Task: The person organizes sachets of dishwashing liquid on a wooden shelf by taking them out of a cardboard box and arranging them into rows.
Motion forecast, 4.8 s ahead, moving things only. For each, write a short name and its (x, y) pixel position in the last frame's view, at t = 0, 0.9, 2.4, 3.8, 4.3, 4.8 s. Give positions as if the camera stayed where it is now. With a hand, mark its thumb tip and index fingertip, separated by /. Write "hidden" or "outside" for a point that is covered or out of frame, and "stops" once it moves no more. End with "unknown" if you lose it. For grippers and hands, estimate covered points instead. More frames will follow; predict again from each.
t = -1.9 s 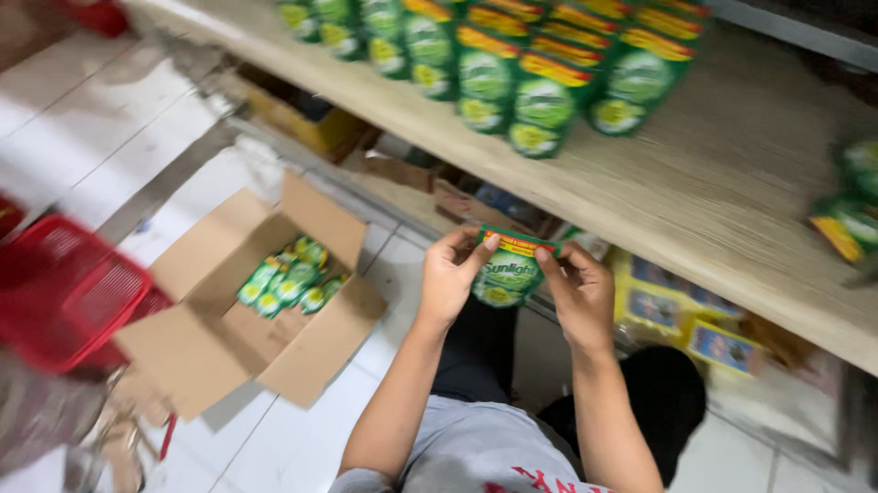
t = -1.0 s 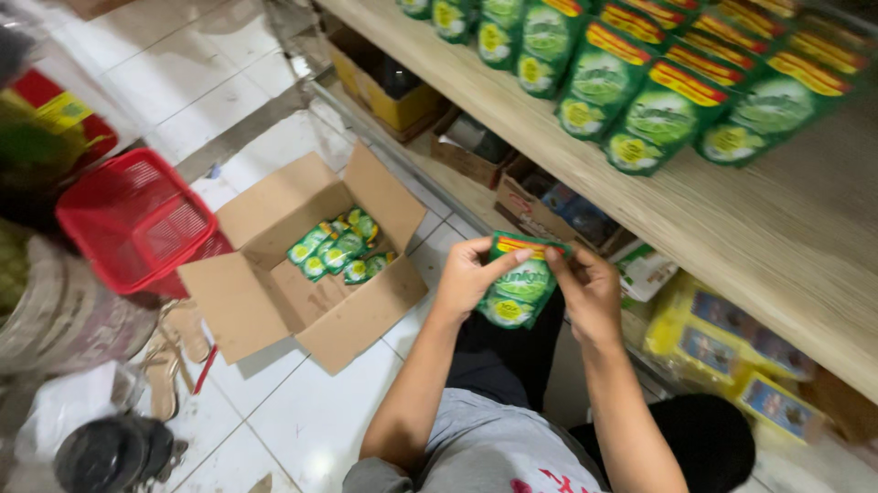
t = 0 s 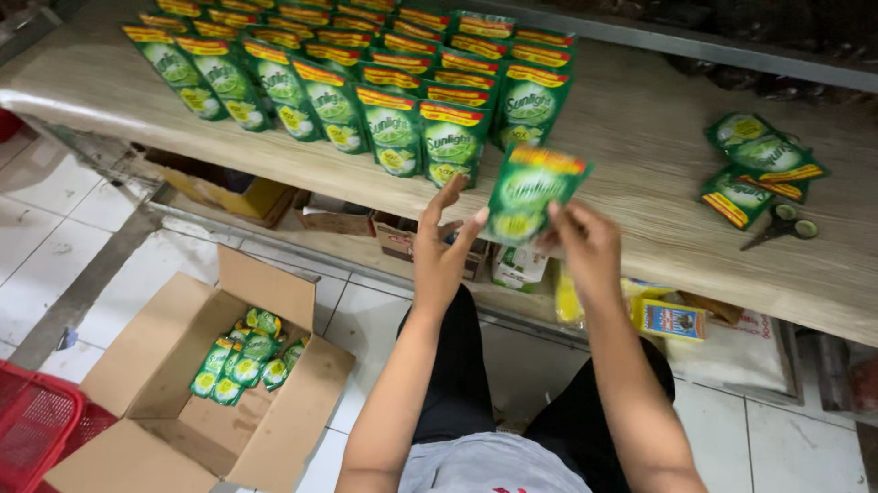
green Sunlight sachet: (532, 196) (528, 118) (507, 107) stops
green Sunlight sachet: (737, 199) (737, 199) (661, 206) (603, 221) (598, 220) (600, 213)
left hand: (483, 214)/(463, 176) (505, 211)/(506, 185) (598, 267)/(601, 226) (572, 255)/(570, 247) (555, 248)/(565, 258) (566, 262)/(560, 242)
right hand: (553, 214)/(544, 216) (517, 150)/(538, 147) (600, 258)/(629, 215) (636, 269)/(630, 263) (621, 265)/(610, 277) (597, 272)/(614, 246)

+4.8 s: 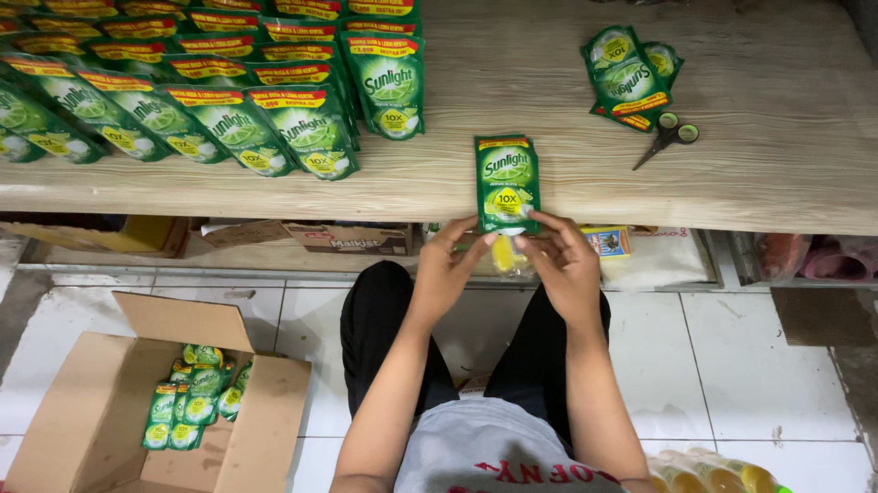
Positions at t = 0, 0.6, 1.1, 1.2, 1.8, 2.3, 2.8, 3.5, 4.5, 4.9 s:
green Sunlight sachet: (508, 183) (505, 187) (509, 186) (507, 185) (501, 189) (505, 183) (516, 191) (498, 191) (465, 218) (448, 216)
left hand: (489, 238)/(480, 218) (482, 235)/(482, 210) (483, 232)/(486, 204) (482, 232)/(483, 203) (499, 240)/(496, 213) (485, 230)/(494, 209) (499, 237)/(513, 221) (498, 238)/(469, 190) (436, 216)/(447, 206) (427, 203)/(434, 192)
right hand: (519, 242)/(530, 212) (518, 239)/(527, 217) (538, 232)/(539, 214) (538, 232)/(537, 214) (516, 239)/(522, 214) (517, 229)/(534, 216) (516, 238)/(555, 200) (528, 233)/(533, 207) (490, 233)/(491, 211) (473, 208)/(466, 212)

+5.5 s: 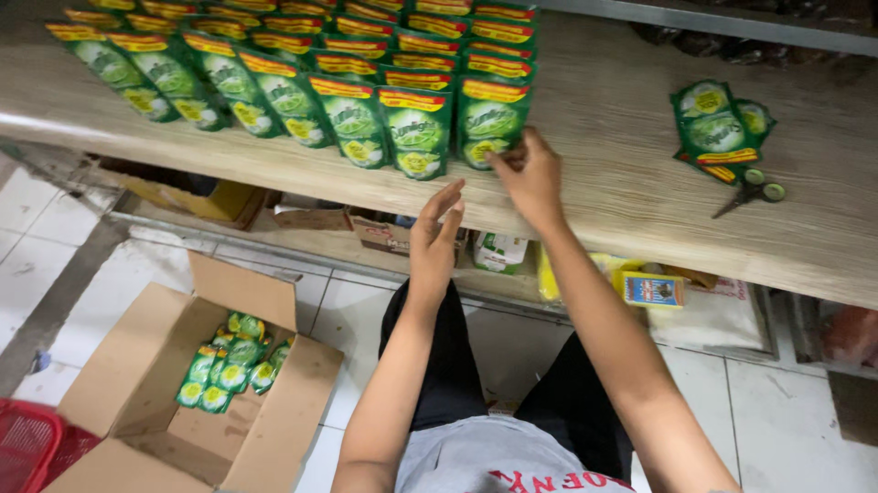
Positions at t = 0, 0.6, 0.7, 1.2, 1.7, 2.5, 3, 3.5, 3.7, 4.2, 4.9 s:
green Sunlight sachet: (712, 123) (712, 123) (712, 123) (710, 116) (681, 143) (619, 168) (553, 199) (595, 202) (589, 202) (582, 206) (574, 217)
green Sunlight sachet: (742, 138) (742, 138) (742, 138) (742, 138) (742, 138) (689, 182) (669, 189) stops
left hand: (461, 203)/(461, 181) (587, 207)/(605, 186) (608, 206)/(620, 176) (609, 205)/(611, 170) (611, 202)/(611, 169) (609, 234)/(606, 195) (507, 238)/(532, 220) (530, 244)/(517, 206) (544, 255)/(539, 227) (548, 238)/(548, 250) (534, 249)/(540, 256)
right hand: (487, 151)/(507, 138) (668, 184)/(697, 157) (692, 183)/(739, 145) (674, 183)/(692, 156) (644, 213)/(648, 190) (636, 225)/(646, 194) (602, 230)/(622, 190) (590, 245)/(604, 230) (554, 253)/(560, 236) (610, 249)/(597, 261) (599, 259)/(591, 275)

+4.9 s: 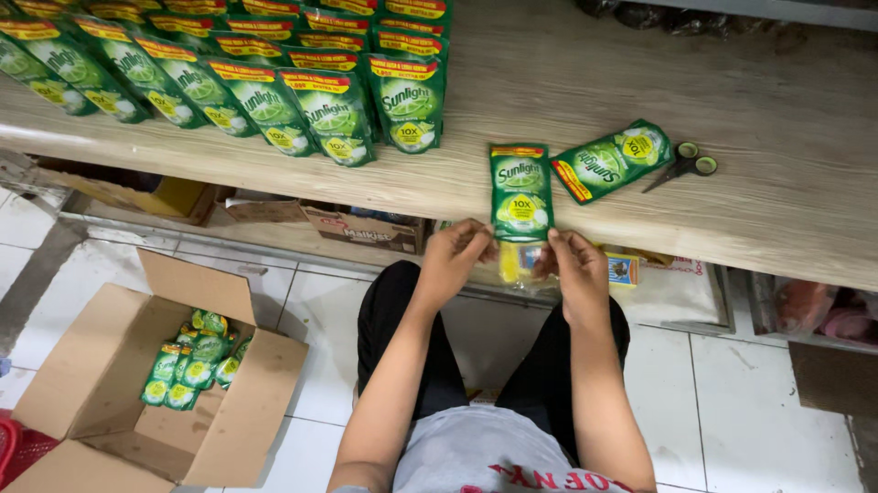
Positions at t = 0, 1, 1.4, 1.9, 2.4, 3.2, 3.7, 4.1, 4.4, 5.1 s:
green Sunlight sachet: (521, 192) (473, 200) (409, 126) stops
green Sunlight sachet: (612, 160) (612, 160) (612, 160) (612, 160) (576, 167) (541, 169) (531, 181) (532, 184) stops
left hand: (487, 228)/(495, 234) (446, 216)/(444, 196) (438, 219)/(381, 161) (455, 222)/(408, 163) (516, 229)/(493, 169) (520, 242)/(524, 204) (520, 232)/(519, 211) (508, 230)/(516, 209) (503, 226)/(512, 205) (506, 229)/(511, 212)
right hand: (555, 234)/(548, 250) (502, 221)/(498, 218) (440, 141)/(433, 144) (466, 168)/(472, 149) (542, 209)/(546, 182) (575, 221)/(588, 193) (551, 227)/(560, 219) (553, 230)/(562, 231) (555, 225)/(567, 222) (545, 230)/(552, 212)

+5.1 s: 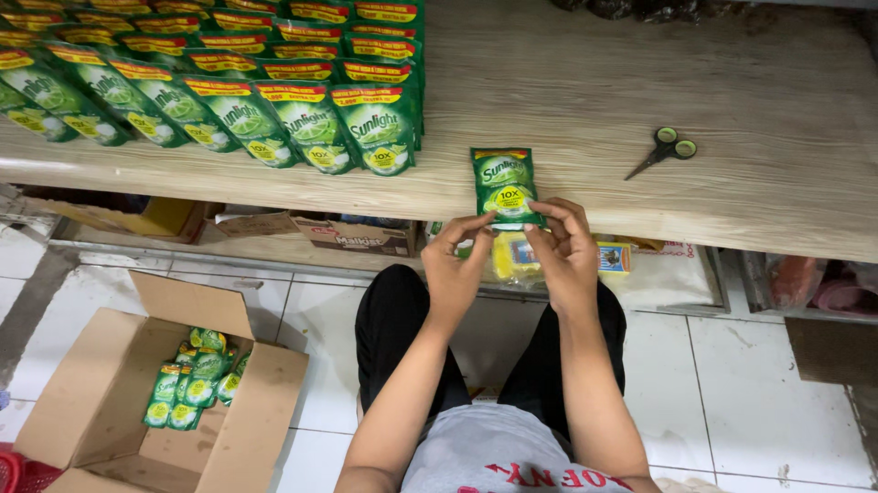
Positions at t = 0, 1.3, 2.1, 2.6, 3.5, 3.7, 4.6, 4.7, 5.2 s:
green Sunlight sachet: (506, 188) (514, 201) (512, 123) (518, 133) (490, 99) (478, 74) (420, 104) (420, 104) hidden
open cardboard box: (171, 386) (171, 386) (171, 386) (171, 386) (171, 386) (171, 386) (171, 386) (171, 386) (196, 393)
left hand: (487, 230)/(491, 212) (481, 224)/(470, 193) (475, 162)/(473, 145) (481, 160)/(480, 147) (470, 176)/(462, 152) (473, 180)/(466, 155) (353, 292)/(346, 274) (317, 330)/(306, 314) (258, 428)/(243, 427)
right hand: (527, 229)/(533, 210) (522, 244)/(524, 225) (513, 162)/(538, 139) (541, 151)/(539, 143) (479, 140)/(507, 119) (469, 117)/(495, 94) (377, 231)/(379, 206) (333, 269)/(330, 244) (279, 394)/(256, 377)

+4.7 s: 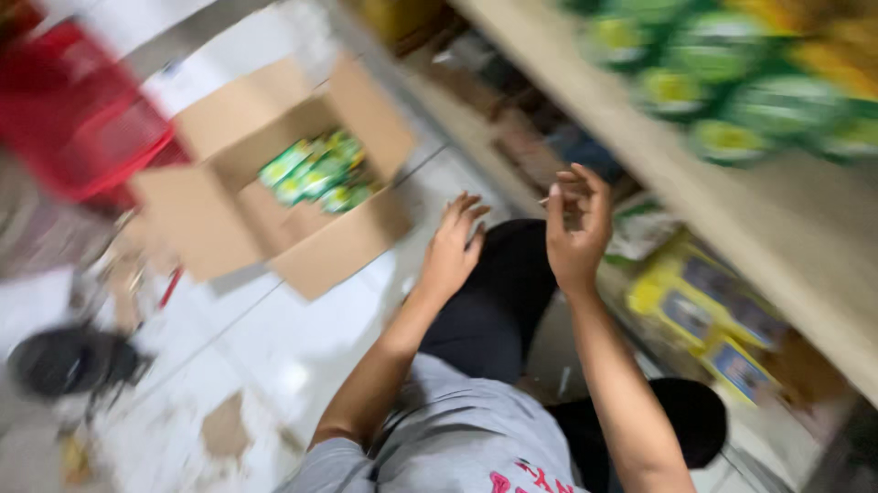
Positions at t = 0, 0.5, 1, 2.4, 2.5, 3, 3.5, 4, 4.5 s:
open cardboard box: (285, 185) (321, 187) (326, 228) (356, 247) stops
bunch of green Sunlight sachets: (298, 178) (298, 178) (298, 178) (315, 218) (317, 218) (325, 234) (319, 245) (324, 247) (330, 236)
green Sunlight sachet: (346, 199) (346, 199) (346, 199) (346, 199) (346, 199) (346, 199) (359, 223) (364, 221) (356, 220)
left hand: (481, 229)/(484, 208) (345, 253)/(335, 242) (347, 279)/(344, 282) (351, 224)/(327, 206) (354, 225)/(331, 208) (356, 242)/(348, 233) (350, 272)/(352, 262) (346, 258)/(340, 260) (362, 253)/(362, 244)
right hand: (553, 192)/(573, 169) (386, 244)/(379, 216) (389, 224)/(376, 191) (402, 236)/(391, 180) (402, 237)/(391, 180) (400, 233)/(386, 187) (383, 246)/(365, 214) (401, 237)/(382, 233) (381, 242)/(366, 220)

